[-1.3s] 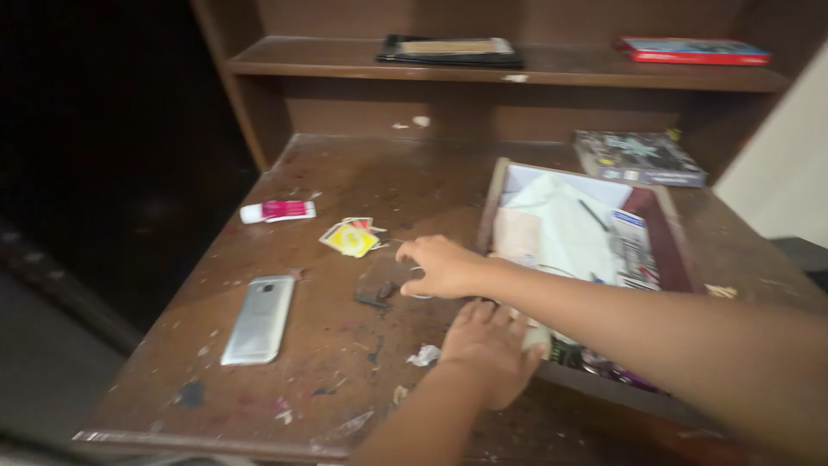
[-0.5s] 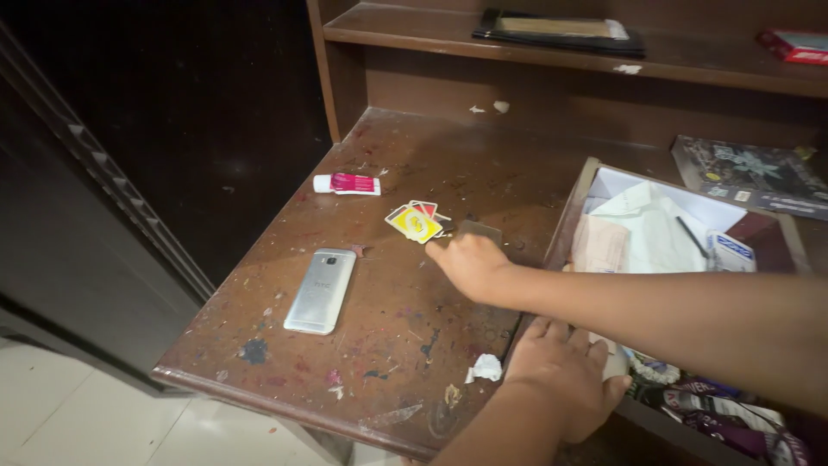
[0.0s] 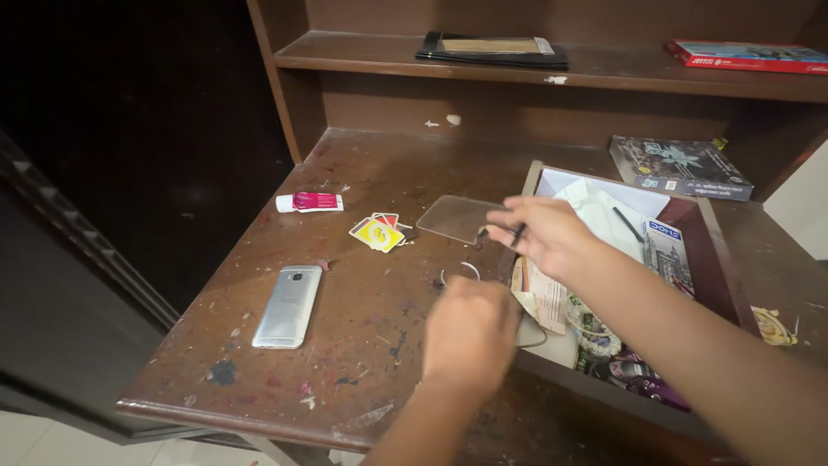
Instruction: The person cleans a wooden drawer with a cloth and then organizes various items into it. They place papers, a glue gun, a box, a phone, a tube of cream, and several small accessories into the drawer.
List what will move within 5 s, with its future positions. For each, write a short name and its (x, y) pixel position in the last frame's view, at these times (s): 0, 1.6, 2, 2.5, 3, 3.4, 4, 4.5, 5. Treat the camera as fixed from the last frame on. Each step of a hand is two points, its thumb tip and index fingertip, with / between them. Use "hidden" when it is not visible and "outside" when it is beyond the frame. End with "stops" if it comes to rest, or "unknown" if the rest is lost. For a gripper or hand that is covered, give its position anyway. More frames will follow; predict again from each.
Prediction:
silver HTC phone: (287, 307) (287, 307) (287, 307) (287, 307) (287, 307) (287, 307) (335, 291) (358, 276) (655, 284)
bunch of UNO cards: (379, 233) (379, 233) (379, 233) (379, 233) (379, 233) (379, 233) (411, 228) (439, 229) (774, 298)
left hand: (507, 306)/(497, 311) (67, 433)/(119, 413) (409, 239)/(413, 249) (457, 297)/(446, 295) (374, 303)/(343, 281) (378, 299)/(335, 268) (359, 312)/(322, 273) (351, 308)/(349, 291) (603, 315)/(647, 281)
right hand: (512, 214)/(507, 202) (414, 363)/(407, 371) (493, 314)/(480, 321) (621, 310)/(601, 314) (496, 254)/(490, 257) (407, 280)/(410, 233) (428, 252)/(427, 231) (452, 240)/(446, 225) (744, 309)/(742, 287)

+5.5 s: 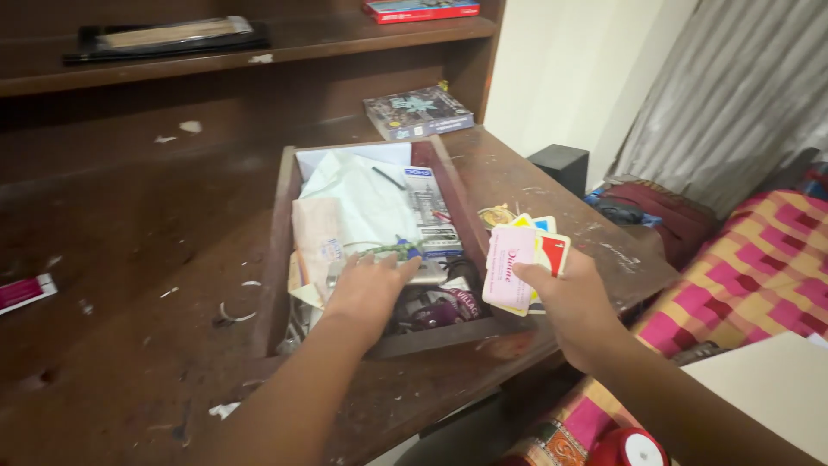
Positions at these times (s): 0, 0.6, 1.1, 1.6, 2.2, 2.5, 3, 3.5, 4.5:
silver HTC phone: (388, 272) (364, 278) stops
bunch of UNO cards: (523, 265) (507, 265) (455, 265) (434, 204) (410, 240) (421, 229) stops
pink and white cream tube: (19, 293) (19, 293) (19, 293) (19, 293) (19, 293) (19, 293) (19, 293) (4, 300) (129, 256)
left hand: (377, 301)/(415, 257) (419, 278)/(397, 234) (449, 260)/(440, 256) (362, 261)/(341, 261) (129, 328)/(117, 314) (83, 335)/(48, 331) (47, 365)/(25, 322) (50, 340)/(26, 291) (119, 232)/(110, 248)
right hand: (520, 270)/(516, 253) (505, 258)/(491, 247) (463, 268)/(444, 261) (447, 219)/(444, 200) (430, 259)/(413, 225) (459, 230)/(446, 211) (443, 215)/(437, 208) (106, 316)/(63, 296) (169, 262)/(167, 253)

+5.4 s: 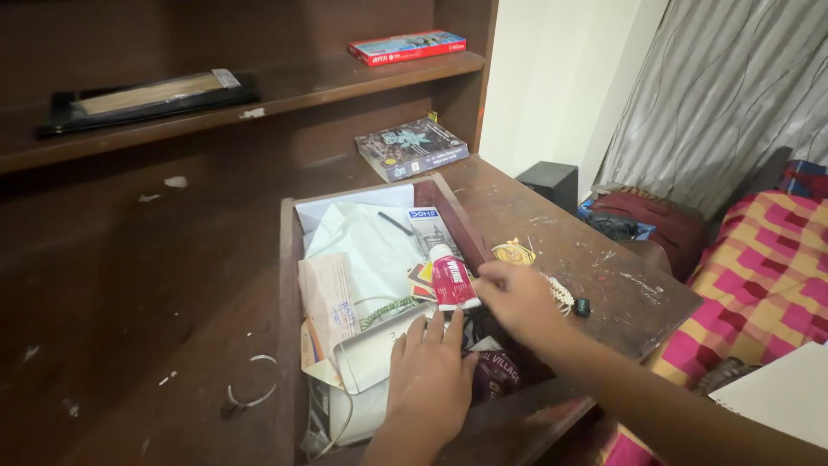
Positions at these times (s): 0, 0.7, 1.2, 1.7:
thin gold bangle: (512, 252) (512, 252) (503, 258) (544, 236)
left hand: (474, 354)/(454, 307) (455, 345)/(439, 313) (453, 341)/(436, 318) (449, 338)/(435, 324)
right hand: (480, 283)/(480, 280) (551, 279)/(553, 267) (509, 266)/(513, 262) (548, 231)/(557, 232)

